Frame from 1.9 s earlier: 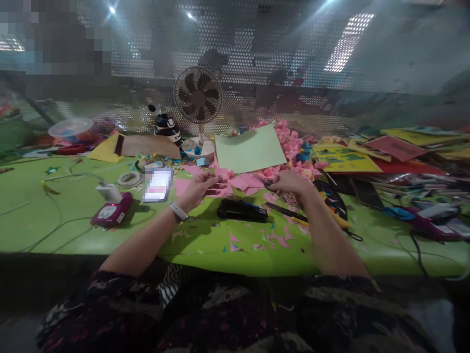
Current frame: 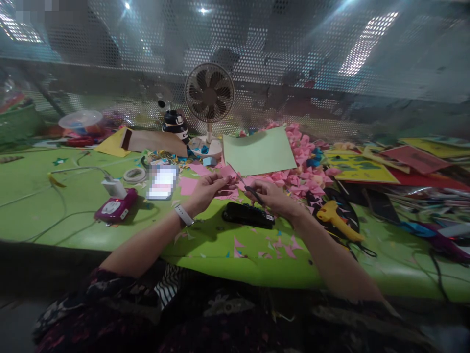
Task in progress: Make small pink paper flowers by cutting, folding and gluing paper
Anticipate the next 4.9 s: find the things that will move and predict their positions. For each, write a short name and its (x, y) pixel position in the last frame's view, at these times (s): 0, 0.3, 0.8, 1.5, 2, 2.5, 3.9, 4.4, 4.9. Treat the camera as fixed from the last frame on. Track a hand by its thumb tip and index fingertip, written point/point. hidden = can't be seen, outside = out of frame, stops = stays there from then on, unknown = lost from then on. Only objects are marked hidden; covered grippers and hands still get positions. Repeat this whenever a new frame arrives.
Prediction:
black-handled scissors: (247, 188) (247, 188) (247, 189) (247, 189) (248, 190) (248, 190) (270, 180) hidden hidden
small folded pink paper: (230, 176) (230, 175) (230, 176) (229, 176) (230, 177) (229, 176) (221, 177) (229, 185) (233, 181)
left hand: (232, 178)/(228, 181) (231, 177)/(228, 180) (230, 176)/(227, 180) (228, 175)/(225, 179) (229, 177)/(227, 179) (227, 176)/(225, 178) (221, 170)/(225, 176) (223, 178)/(230, 178) (227, 187)/(230, 172)
right hand: (241, 195)/(248, 197) (240, 195)/(250, 198) (241, 196)/(252, 198) (241, 194)/(251, 200) (240, 194)/(248, 199) (240, 192)/(249, 200) (273, 186)/(277, 188) unknown

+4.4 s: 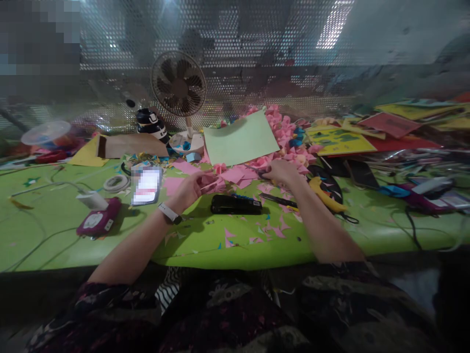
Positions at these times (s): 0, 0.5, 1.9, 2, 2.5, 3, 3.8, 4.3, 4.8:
pink paper square: (238, 175) (238, 175) (238, 175) (238, 175) (230, 176) (225, 176) (216, 181) stops
left hand: (206, 172)/(213, 171) (211, 181)/(212, 164) (199, 189)/(197, 182) (199, 188)/(198, 183) (198, 186)/(199, 183) (201, 186)/(195, 180) (217, 180)/(214, 186) (213, 173)/(226, 179) (224, 186)/(226, 188)

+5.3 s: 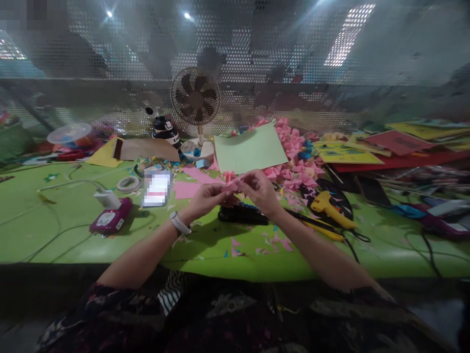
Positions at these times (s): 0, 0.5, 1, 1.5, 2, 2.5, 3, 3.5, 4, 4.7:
pink paper square: (233, 185) (235, 187) (235, 187) (232, 186) (232, 186) (234, 188) (233, 188) (233, 188) (243, 174) (231, 185)
left hand: (234, 194)/(235, 196) (236, 196)/(234, 199) (235, 194)/(232, 197) (235, 190)/(234, 196) (235, 190)/(233, 196) (237, 194)/(234, 198) (235, 195)/(231, 199) (237, 197)/(232, 201) (226, 183)/(227, 185) (226, 184)/(223, 188)
right hand: (236, 183)/(241, 182) (231, 189)/(240, 194) (233, 186)/(237, 193) (234, 186)/(236, 193) (234, 185)/(236, 192) (233, 187)/(238, 195) (236, 195)/(239, 199) (235, 194)/(240, 200) (243, 176)/(246, 185) (239, 192)/(233, 182)

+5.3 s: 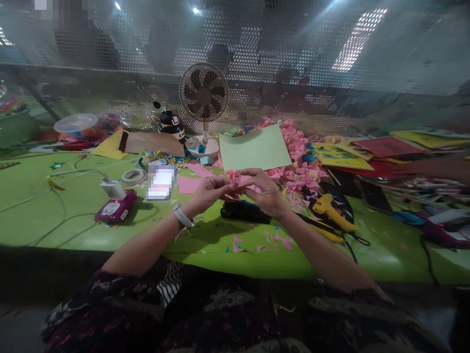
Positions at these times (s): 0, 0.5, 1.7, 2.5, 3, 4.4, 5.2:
black-handled scissors: (276, 186) (276, 186) (276, 186) (276, 186) (276, 186) (255, 177) (243, 185)
pink paper square: (239, 183) (238, 186) (239, 189) (239, 189) (238, 187) (226, 171) (227, 173)
left hand: (239, 186)/(236, 190) (239, 186)/(243, 187) (240, 193)/(238, 200) (242, 198)/(238, 202) (242, 194)/(239, 201) (227, 171)/(227, 175) (228, 171)/(225, 176)
right hand: (238, 189)/(238, 189) (239, 183)/(239, 184) (239, 187)/(246, 199) (239, 188)/(248, 201) (238, 189)/(247, 200) (254, 185)/(258, 184) (237, 197)/(242, 194)

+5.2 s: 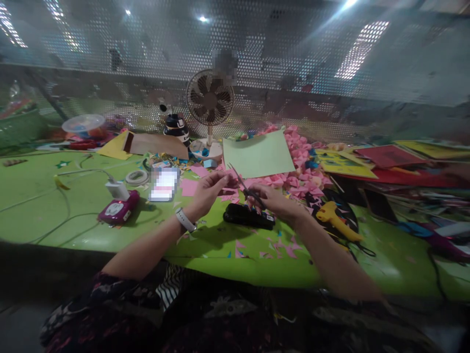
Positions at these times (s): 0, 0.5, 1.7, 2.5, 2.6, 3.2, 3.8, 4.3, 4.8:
black-handled scissors: (248, 190) (249, 191) (248, 190) (249, 190) (252, 188) (265, 183) (269, 190) hidden hidden
pink paper square: (232, 177) (231, 176) (225, 171) (224, 169) (223, 169) (224, 173) (223, 178) (221, 172) (226, 177)
left hand: (233, 176)/(230, 180) (233, 175)/(229, 179) (231, 176)/(228, 180) (229, 173)/(225, 178) (228, 172)/(224, 177) (222, 171)/(224, 175) (228, 179)/(228, 174) (223, 174)/(223, 171) (225, 176)/(227, 173)
right hand: (241, 202)/(246, 199) (240, 200)/(248, 199) (240, 198)/(249, 200) (241, 197)/(251, 200) (244, 194)/(253, 196) (267, 188)/(273, 190) (271, 194)/(275, 190) (249, 193)/(242, 190) (245, 182)/(247, 185)

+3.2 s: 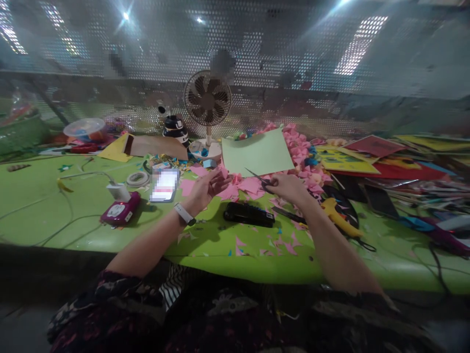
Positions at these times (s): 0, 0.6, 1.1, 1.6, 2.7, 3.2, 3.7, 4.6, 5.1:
black-handled scissors: (264, 181) (269, 188) hidden hidden (276, 191) stops
pink paper square: (222, 173) (223, 177) (220, 172) (225, 176) (233, 182) (236, 187) (237, 181) stops
left hand: (221, 170)/(223, 175) (227, 178)/(227, 173) (222, 174)/(222, 170) (224, 175)/(226, 172) (228, 176)/(221, 159) (234, 182)/(226, 162) (232, 180)/(233, 176) (235, 185)/(235, 182) (234, 184)/(233, 183)
right hand: (266, 186)/(272, 188) (270, 192)/(274, 188) (249, 191)/(242, 188) (244, 181)/(246, 184) (232, 191)/(235, 189) (229, 193)/(233, 189) (239, 183)/(244, 182) (239, 184)/(245, 189) (240, 185)/(247, 189)

